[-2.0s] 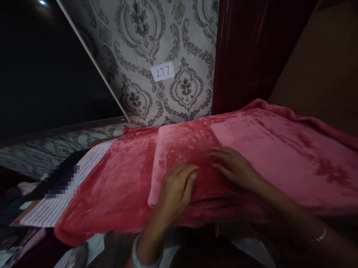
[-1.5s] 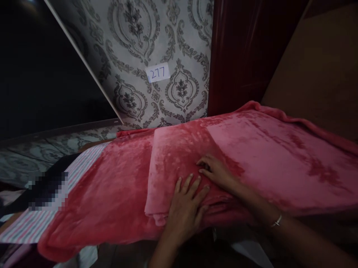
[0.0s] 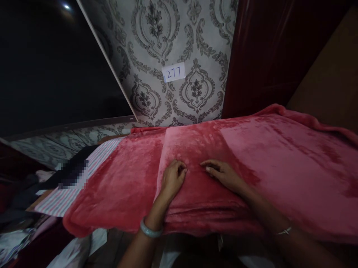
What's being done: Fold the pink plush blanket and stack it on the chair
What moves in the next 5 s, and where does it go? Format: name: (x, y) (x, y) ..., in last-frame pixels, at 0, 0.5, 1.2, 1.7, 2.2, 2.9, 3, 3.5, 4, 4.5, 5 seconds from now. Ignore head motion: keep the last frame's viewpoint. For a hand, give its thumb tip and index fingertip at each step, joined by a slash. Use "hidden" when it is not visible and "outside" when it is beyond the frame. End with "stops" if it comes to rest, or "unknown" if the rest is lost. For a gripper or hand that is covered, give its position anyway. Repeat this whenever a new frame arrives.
left hand: (184, 170)/(187, 170) (179, 165)/(180, 171) (179, 145)/(184, 145) (191, 147)/(193, 138) (214, 133)/(213, 126) (205, 128)/(204, 124) (199, 127)/(196, 123) (184, 134)/(178, 129) (172, 137)/(166, 132) (187, 200)/(184, 176) (167, 205)/(171, 190)
right hand: (206, 169)/(200, 166) (205, 169)/(200, 166) (195, 163)/(188, 163) (188, 184)/(178, 166) (191, 182)/(180, 162) (203, 160)/(196, 157) (209, 154)/(204, 144) (197, 144)/(199, 135) (198, 144)/(199, 135) (204, 183)/(198, 164) (206, 183)/(199, 165)

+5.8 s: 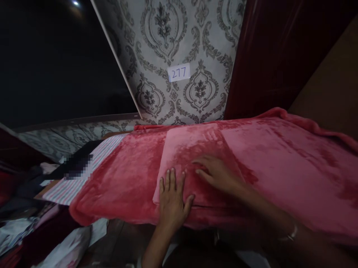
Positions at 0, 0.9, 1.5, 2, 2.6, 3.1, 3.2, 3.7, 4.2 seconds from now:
left hand: (191, 194)/(185, 172) (189, 193)/(188, 175) (188, 193)/(187, 175) (176, 180)/(182, 174) (175, 161)/(178, 161) (172, 159)/(175, 160) (172, 158)/(175, 159) (159, 155)/(160, 155) (182, 160)/(181, 149)
right hand: (197, 170)/(190, 165) (189, 162)/(189, 164) (195, 152)/(196, 159) (183, 175)/(184, 152) stops

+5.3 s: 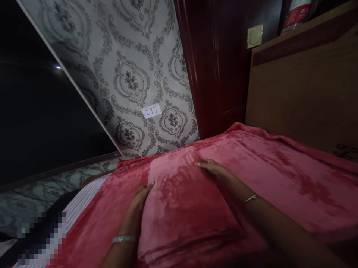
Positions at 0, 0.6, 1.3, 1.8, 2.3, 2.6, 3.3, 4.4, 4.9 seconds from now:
folded pink plush blanket: (180, 195) (181, 197) (181, 194) (182, 183) (180, 181) (180, 181) (183, 187) (181, 187) (180, 187)
right hand: (196, 164)/(195, 161) (217, 197)/(209, 186) (212, 194)/(206, 184) (204, 185)/(198, 174) (204, 184)/(196, 172) (205, 189)/(197, 172) (218, 212)/(214, 187) (204, 223)/(197, 212) (217, 210)/(220, 185)

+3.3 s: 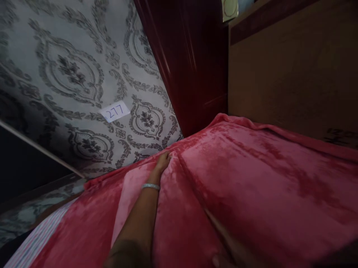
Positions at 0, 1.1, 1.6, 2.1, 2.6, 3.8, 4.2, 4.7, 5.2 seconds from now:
folded pink plush blanket: (162, 216) (161, 215) (160, 213) (163, 216) (157, 226) (173, 217) stops
right hand: (211, 255)/(202, 208) outside/(183, 252) (209, 240)/(210, 200) (203, 244)/(208, 202) (198, 249)/(199, 213) (218, 203)/(210, 177) (170, 172)/(171, 160) (174, 160)/(174, 153) (166, 185)/(167, 170)

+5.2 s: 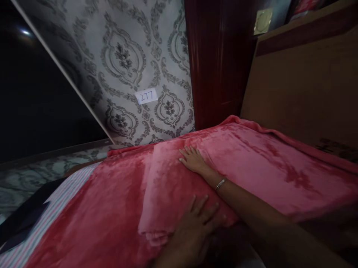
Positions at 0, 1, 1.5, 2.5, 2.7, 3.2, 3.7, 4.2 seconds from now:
left hand: (213, 241)/(227, 220) (169, 170)/(163, 160) (168, 153)/(162, 149) (149, 156)/(151, 156) (146, 154)/(147, 155) (138, 167)/(134, 172) unknown
right hand: (180, 160)/(180, 151) (179, 161)/(179, 152) (180, 161)/(180, 152) (182, 163)/(181, 154) (182, 162)/(181, 154) (182, 162)/(182, 153) (181, 162)/(181, 153) (187, 192)/(183, 176)

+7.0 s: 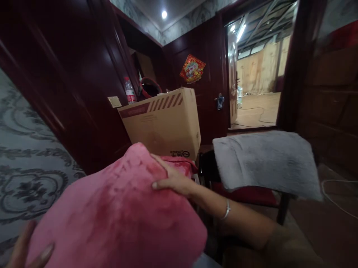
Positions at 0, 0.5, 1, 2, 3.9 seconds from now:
folded pink plush blanket: (117, 216) (247, 145) (273, 149) (265, 153) (239, 153)
right hand: (151, 189)/(149, 154) (282, 108)/(260, 93) (301, 123)/(289, 127) (290, 121)/(291, 107) unknown

